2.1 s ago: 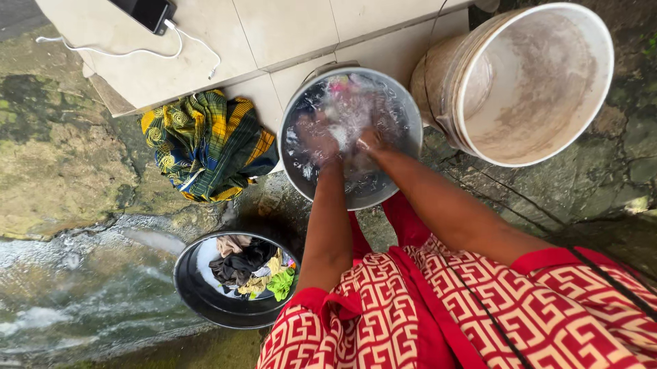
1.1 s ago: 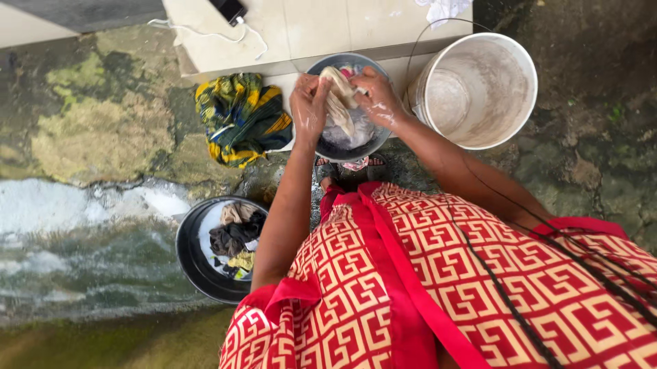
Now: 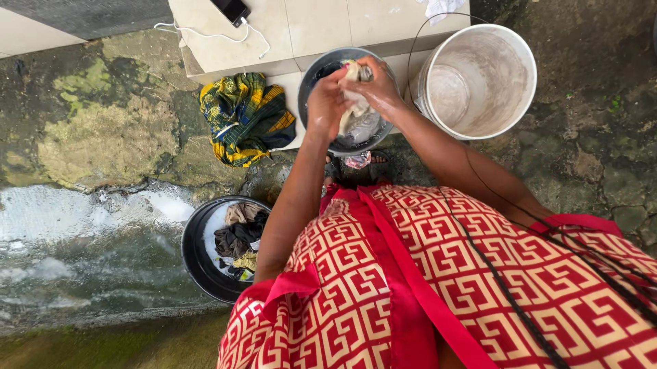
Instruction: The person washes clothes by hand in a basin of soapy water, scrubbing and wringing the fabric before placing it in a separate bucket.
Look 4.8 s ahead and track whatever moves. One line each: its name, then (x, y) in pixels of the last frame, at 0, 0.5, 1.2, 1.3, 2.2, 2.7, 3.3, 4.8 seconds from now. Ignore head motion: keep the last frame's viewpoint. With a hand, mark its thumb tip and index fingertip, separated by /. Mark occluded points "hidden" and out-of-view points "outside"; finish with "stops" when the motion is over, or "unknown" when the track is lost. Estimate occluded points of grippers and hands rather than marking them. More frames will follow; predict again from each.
small cream ribbed cloth: (352, 92) (346, 128) (357, 116) (358, 113) (347, 119) (352, 121) (356, 100) (355, 118)
left hand: (335, 85)/(345, 76) (338, 100)/(351, 107) (354, 113)/(367, 115) (355, 110)/(371, 109) (364, 123)/(358, 125) (364, 124)/(350, 130) (340, 92)/(376, 94) (372, 120)/(351, 121)
right hand: (348, 82)/(356, 69) (356, 145)/(353, 146) (377, 75)/(352, 90) (387, 74)/(345, 87) (341, 104)/(343, 93) (349, 108)/(361, 91) (405, 43)/(356, 41) (338, 75)/(341, 93)

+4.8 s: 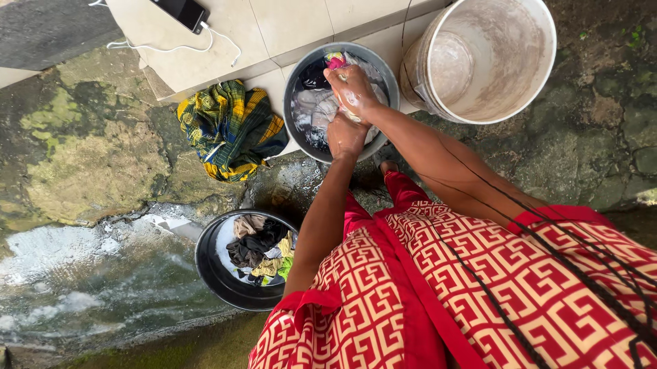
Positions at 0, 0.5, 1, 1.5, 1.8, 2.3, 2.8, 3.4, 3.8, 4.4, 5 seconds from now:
small cream ribbed cloth: (351, 113) (352, 121) (453, 74) (445, 59) stops
light grey garment: (316, 108) (316, 108) (316, 108) (316, 108) (353, 105) (342, 104) (348, 105) (351, 105) (351, 109) (338, 102) (339, 109)
left hand: (372, 118)/(348, 120) (374, 125)/(342, 118) (453, 106)/(427, 79) (407, 104)/(408, 102) (339, 116)/(308, 99) (368, 125)/(363, 118) (331, 97)/(351, 100) (321, 88)/(334, 116) (325, 85)/(348, 97) (304, 95)/(313, 102) (332, 124)/(303, 106)
right hand: (325, 74)/(331, 93) (336, 77)/(341, 99) (497, 44)/(467, 44) (470, 74)/(464, 69) (377, 107)/(374, 106) (354, 109)/(372, 85) (324, 123)/(336, 113) (337, 97)/(349, 75) (327, 115)/(341, 112) (350, 96)/(361, 81) (346, 141)/(355, 97)

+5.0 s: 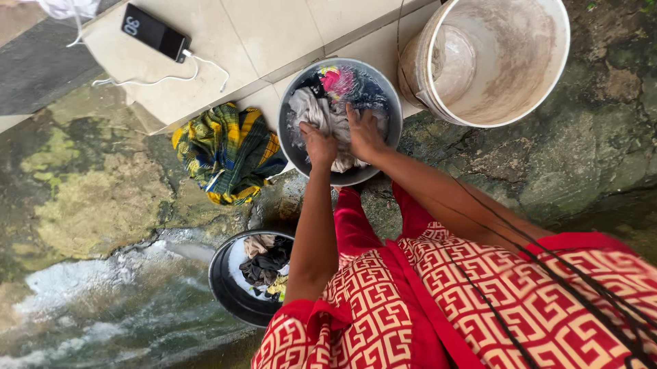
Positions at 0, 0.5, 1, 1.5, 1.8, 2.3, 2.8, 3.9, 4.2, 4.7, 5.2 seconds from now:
light grey garment: (334, 123) (346, 118) (342, 103) (344, 132) (348, 131) (340, 127) (331, 134) (341, 123) (345, 128) (336, 121) (345, 170)
left hand: (330, 136)/(299, 122) (340, 130)/(328, 122) (322, 117)/(318, 117) (320, 119)/(328, 111) (320, 123)/(304, 123) (329, 118)/(339, 119) (312, 113)/(311, 111) (344, 132)/(334, 122) (341, 134)/(333, 125) (335, 130)/(323, 122) (346, 161)/(308, 144)
right hand: (346, 151)/(349, 107) (355, 131)/(352, 110) (354, 98)/(364, 81) (353, 113)/(356, 95) (335, 141)/(330, 135) (330, 123)/(340, 119) (331, 144)/(331, 122) (352, 125)/(348, 103) (352, 136)/(347, 120) (344, 116)/(345, 106) (333, 135)/(317, 120)

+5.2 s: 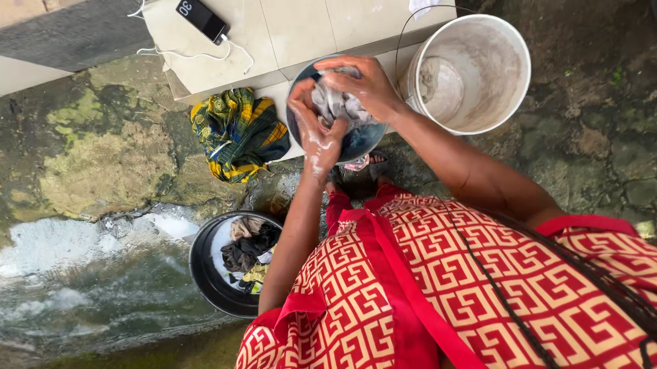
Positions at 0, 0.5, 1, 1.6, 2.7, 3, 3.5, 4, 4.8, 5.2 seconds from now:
light grey garment: (339, 100) (325, 104) (322, 109) (327, 111) (333, 125) (334, 122) (325, 114) (332, 100) (347, 122) (324, 137)
left hand: (341, 112)/(311, 81) (372, 132)/(307, 99) (316, 103)/(319, 93) (329, 111)/(310, 107) (332, 110)/(327, 105) (332, 109)/(329, 97) (315, 100)/(304, 91) (350, 106)/(351, 90) (341, 103)/(332, 99) (331, 96)/(324, 84)
right hand: (334, 80)/(323, 66) (310, 89)/(313, 77) (344, 104)/(305, 100) (339, 114)/(325, 84) (339, 102)/(337, 98) (344, 107)/(342, 102) (319, 125)/(318, 129) (337, 85)/(330, 79) (344, 131)/(350, 129) (315, 112)/(318, 116)

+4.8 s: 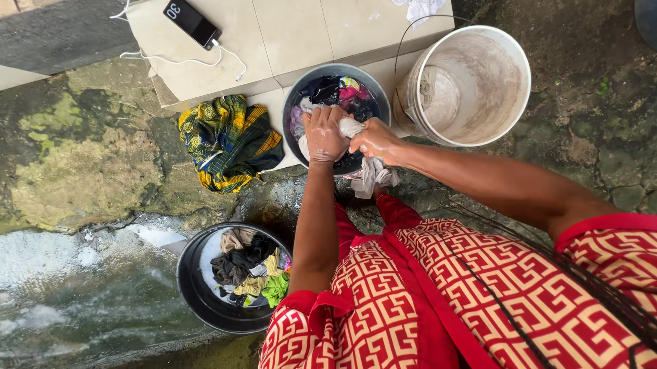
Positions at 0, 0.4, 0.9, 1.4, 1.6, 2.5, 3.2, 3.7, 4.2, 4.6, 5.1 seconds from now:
light grey garment: (354, 138) (333, 156) (303, 138) (282, 136) (279, 127) (310, 161) (372, 171) (415, 184) (388, 124) (343, 56) outside
left hand: (349, 119)/(340, 115) (341, 113)/(333, 101) (333, 115)/(331, 105) (316, 112)/(313, 109) (310, 108)/(307, 103) (346, 125)/(340, 125) (392, 156)/(395, 146) (406, 162)/(415, 148) (374, 140)/(380, 132) (363, 70)/(364, 69) (401, 41)/(406, 41)
right hand: (351, 147)/(357, 144) (326, 131)/(328, 133) (320, 165)/(342, 107) (338, 143)/(317, 112) (344, 144)/(330, 127) (345, 100)/(340, 106) (340, 142)/(353, 140) (306, 143)/(326, 154) (412, 79)/(408, 76) (370, 134)/(415, 79) (381, 119)/(378, 59)

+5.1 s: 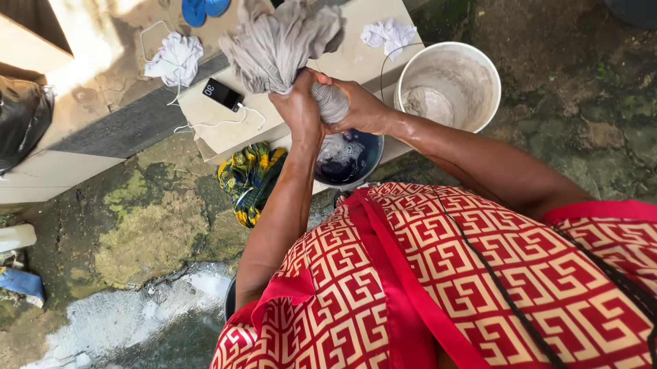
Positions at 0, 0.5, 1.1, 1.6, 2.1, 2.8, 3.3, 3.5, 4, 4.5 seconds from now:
light grey garment: (293, 59) (303, 71) (304, 72) (329, 83) (375, 55) (437, 92) (428, 121) stops
black garment: (281, 113) (281, 113) (281, 113) (281, 113) (281, 113) (281, 113) (281, 113) (281, 113) (322, 129) (304, 103)
left hand: (310, 72)/(313, 71) (306, 83)/(310, 85) (305, 80)/(309, 77) (306, 63)/(318, 71) (355, 64)/(356, 52) (365, 82)/(371, 77) (331, 177)/(324, 173) (351, 183)/(334, 169) (350, 192)/(345, 189) (336, 170)/(342, 178)
right hand: (323, 130)/(311, 90) (327, 139)/(315, 107) (328, 140)/(310, 103) (358, 61)/(340, 57) (419, 43)/(418, 19) (453, 97)/(450, 62) (358, 164)/(353, 161) (350, 149)/(337, 137) (359, 162)/(358, 143) (345, 164)/(339, 158)

